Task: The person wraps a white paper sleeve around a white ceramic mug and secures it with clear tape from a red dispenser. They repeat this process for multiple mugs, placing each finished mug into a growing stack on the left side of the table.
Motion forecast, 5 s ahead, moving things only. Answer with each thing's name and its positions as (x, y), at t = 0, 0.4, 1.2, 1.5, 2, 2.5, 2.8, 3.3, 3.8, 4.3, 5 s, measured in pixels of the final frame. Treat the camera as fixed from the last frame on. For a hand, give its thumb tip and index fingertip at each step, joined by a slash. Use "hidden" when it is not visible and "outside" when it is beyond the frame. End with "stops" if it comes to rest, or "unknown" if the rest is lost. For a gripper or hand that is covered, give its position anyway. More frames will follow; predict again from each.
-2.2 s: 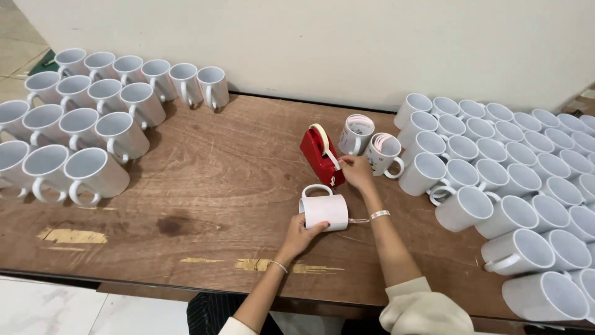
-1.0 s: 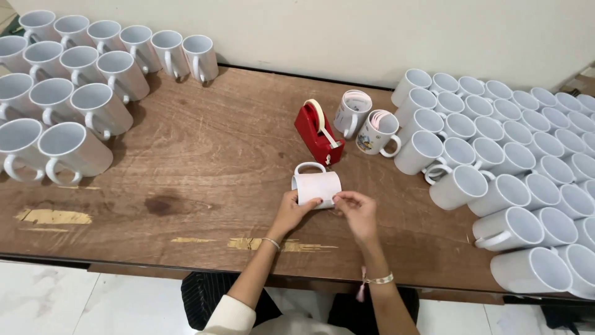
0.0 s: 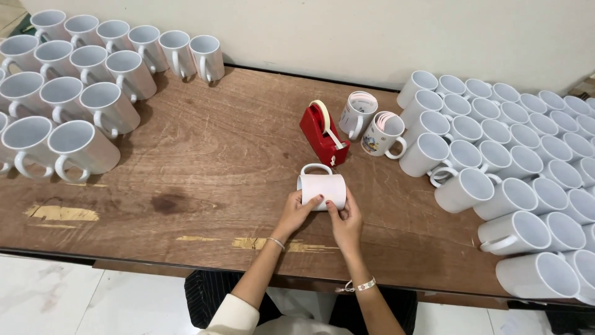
white ceramic mug: (323, 190) (323, 189) (323, 208) (322, 211) (330, 203) (327, 202) (333, 200) (340, 197) (343, 207) (346, 208) (347, 204)
pinkish white paper sleeve: (324, 189) (324, 189) (324, 210) (323, 216) hidden hidden hidden hidden hidden hidden hidden
pinkish white paper sleeve: hidden hidden hidden hidden hidden hidden hidden (370, 88) (338, 202) (346, 204) (348, 201)
left hand: (324, 197)/(317, 203) (326, 197)/(320, 203) (324, 235)/(319, 219) (311, 192)/(313, 199) (327, 202)/(328, 201) (318, 199)/(319, 196) (324, 195)/(319, 189) (331, 195)/(333, 194) (340, 192)/(342, 193) (336, 192)/(332, 200) (351, 210)/(348, 187)
right hand: (325, 201)/(344, 184) (324, 205)/(345, 185) (355, 194)/(352, 180) (326, 211)/(329, 188) (340, 229)/(343, 227) (375, 114)/(372, 112) (370, 97)/(370, 92) (382, 87)/(380, 84) (334, 223)/(335, 198) (355, 206)/(356, 187) (386, 206)/(367, 193)

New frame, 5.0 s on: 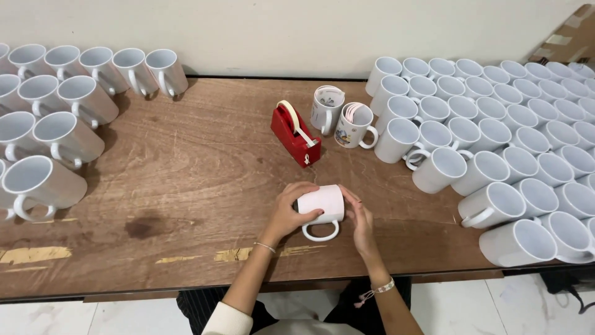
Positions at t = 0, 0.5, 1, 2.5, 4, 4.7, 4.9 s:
white ceramic mug: (321, 205) (320, 207) (320, 208) (319, 210) (317, 216) (315, 215) (319, 211)
pinkish white paper sleeve: (321, 202) (320, 204) (320, 205) (319, 207) (318, 214) (315, 214) (320, 209)
small piece of tape: hidden hidden (312, 145) (331, 178) (326, 195) (322, 196) hidden
left hand: (324, 210)/(318, 187) (323, 212)/(319, 189) (323, 214)/(318, 191) (323, 220)/(319, 196) (323, 227)/(319, 202) (323, 227)/(319, 202) (323, 222)/(319, 196)
right hand: (359, 201)/(340, 190) (354, 205)/(340, 191) (319, 143)/(319, 136) (334, 174)/(329, 174) (330, 188)/(321, 196) (328, 186)/(329, 200) (342, 185)/(324, 187)

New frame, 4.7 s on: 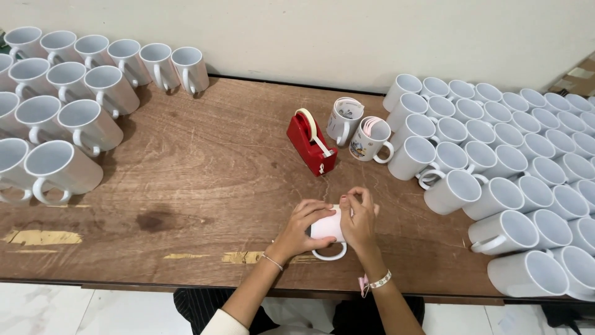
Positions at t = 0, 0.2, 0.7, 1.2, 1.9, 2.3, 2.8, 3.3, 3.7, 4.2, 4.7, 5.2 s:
white ceramic mug: (329, 226) (332, 223) (331, 211) (329, 211) (331, 211) stops
pinkish white paper sleeve: (328, 224) (333, 220) (332, 202) (332, 200) (332, 200) (332, 205) (333, 201) (332, 201) (332, 201) (332, 206) stops
small piece of tape: hidden hidden hidden hidden (332, 159) (334, 156) (359, 188) (338, 209) (337, 210) hidden hidden hidden
left hand: (337, 239)/(334, 213) (336, 234)/(334, 207) (332, 210)/(329, 192) (332, 209)/(329, 190) (332, 211)/(330, 191) (332, 216)/(331, 195) stops
right hand: (344, 198)/(343, 212) (357, 198)/(338, 198) (351, 207)/(359, 175) (326, 148)/(323, 148) (334, 161)/(332, 160) (335, 159)/(335, 158) (362, 188)/(360, 185) (341, 211)/(344, 210) (340, 211)/(353, 216) (335, 212)/(353, 196) (335, 222)/(353, 197) (338, 223)/(353, 199)

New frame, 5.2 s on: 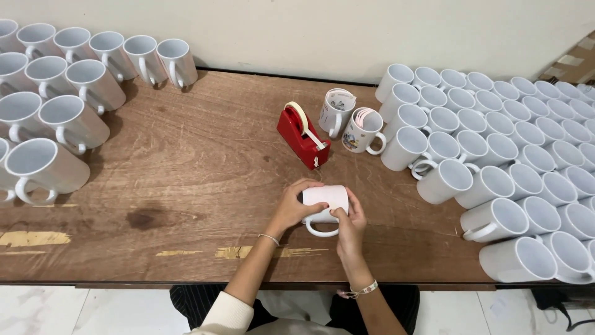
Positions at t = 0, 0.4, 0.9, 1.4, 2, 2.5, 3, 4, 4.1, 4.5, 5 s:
white ceramic mug: (325, 205) (324, 205) (308, 196) (238, 193) (145, 108) (131, 80) (132, 86) stops
white ceramic mug: (404, 148) (404, 148) (404, 148) (404, 148) hidden hidden hidden (381, 142) (393, 147) (353, 192) (316, 197)
pinkish white paper sleeve: (325, 197) (325, 198) (309, 211) (233, 209) hidden hidden hidden hidden hidden hidden hidden
left hand: (327, 207)/(324, 185) (326, 207)/(323, 186) (297, 149)/(302, 158) (214, 171)/(219, 163) (109, 116)/(108, 113) (102, 94)/(102, 91) (154, 116)/(155, 110) (380, 159)/(384, 154) (400, 164)/(397, 157) (342, 187)/(338, 179) (317, 203)/(311, 209)
right hand: (331, 213)/(346, 189) (338, 221)/(353, 197) (340, 199)/(334, 202) (263, 196)/(261, 206) (144, 118)/(143, 128) (128, 92)/(124, 101) (173, 115)/(174, 116) (400, 208)/(402, 200) (412, 203)/(422, 193) (372, 215)/(379, 173) (358, 149)/(362, 141)

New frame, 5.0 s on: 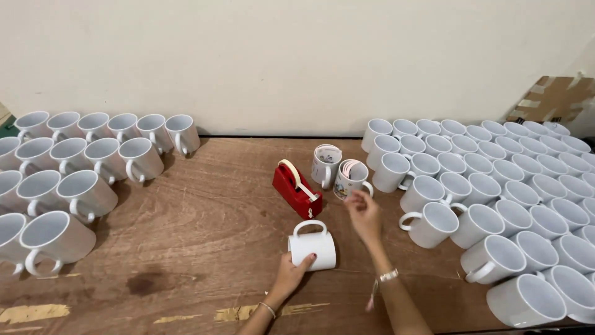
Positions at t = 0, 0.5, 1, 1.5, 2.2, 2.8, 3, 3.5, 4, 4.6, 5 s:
white ceramic mug: (312, 250) (312, 251) (311, 247) (312, 247) (313, 243) (312, 244) (312, 243) (293, 240) (287, 241) stops
pinkish white paper sleeve: hidden (354, 169) (347, 180) (311, 249) (313, 247) (313, 249) (314, 248) (296, 243) (290, 245) stops
left hand: (313, 256)/(309, 263) (312, 256)/(310, 260) (310, 241)/(305, 252) (312, 249)/(311, 243) (317, 263)/(308, 231) (318, 269)/(308, 235) (319, 267)/(307, 235) (302, 262)/(288, 231) (296, 263)/(281, 233) stops
right hand: (347, 201)/(350, 193) (351, 176)/(347, 176) (363, 180)/(365, 178) (298, 238)/(295, 221) (322, 260)/(323, 233) (344, 247)/(335, 237) (342, 248)/(335, 236) (321, 254)/(313, 233) (322, 254)/(319, 227) (321, 259)/(318, 239) (320, 255)/(323, 233)

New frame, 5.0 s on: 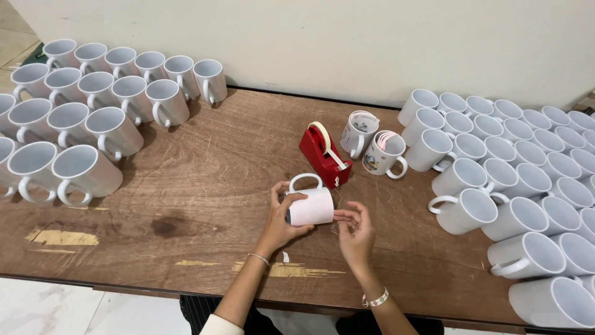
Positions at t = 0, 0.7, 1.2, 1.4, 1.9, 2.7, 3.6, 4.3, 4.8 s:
small piece of tape: hidden (340, 161) (344, 168) (345, 167) (318, 198) hidden hidden hidden hidden
left hand: (315, 229)/(305, 197) (316, 230)/(308, 197) (315, 229)/(307, 197) (315, 229)/(307, 197) (315, 230)/(306, 197) (315, 229)/(307, 198) (314, 230)/(307, 200) (314, 231)/(309, 205) (314, 218)/(284, 186)
right hand: (344, 224)/(350, 202) (341, 162)/(339, 162) (346, 174)/(344, 171) (348, 173)/(347, 170) (321, 197)/(319, 192) (311, 191)/(336, 176) (313, 200)/(338, 182) (319, 201)/(340, 181) (315, 205)/(320, 178)

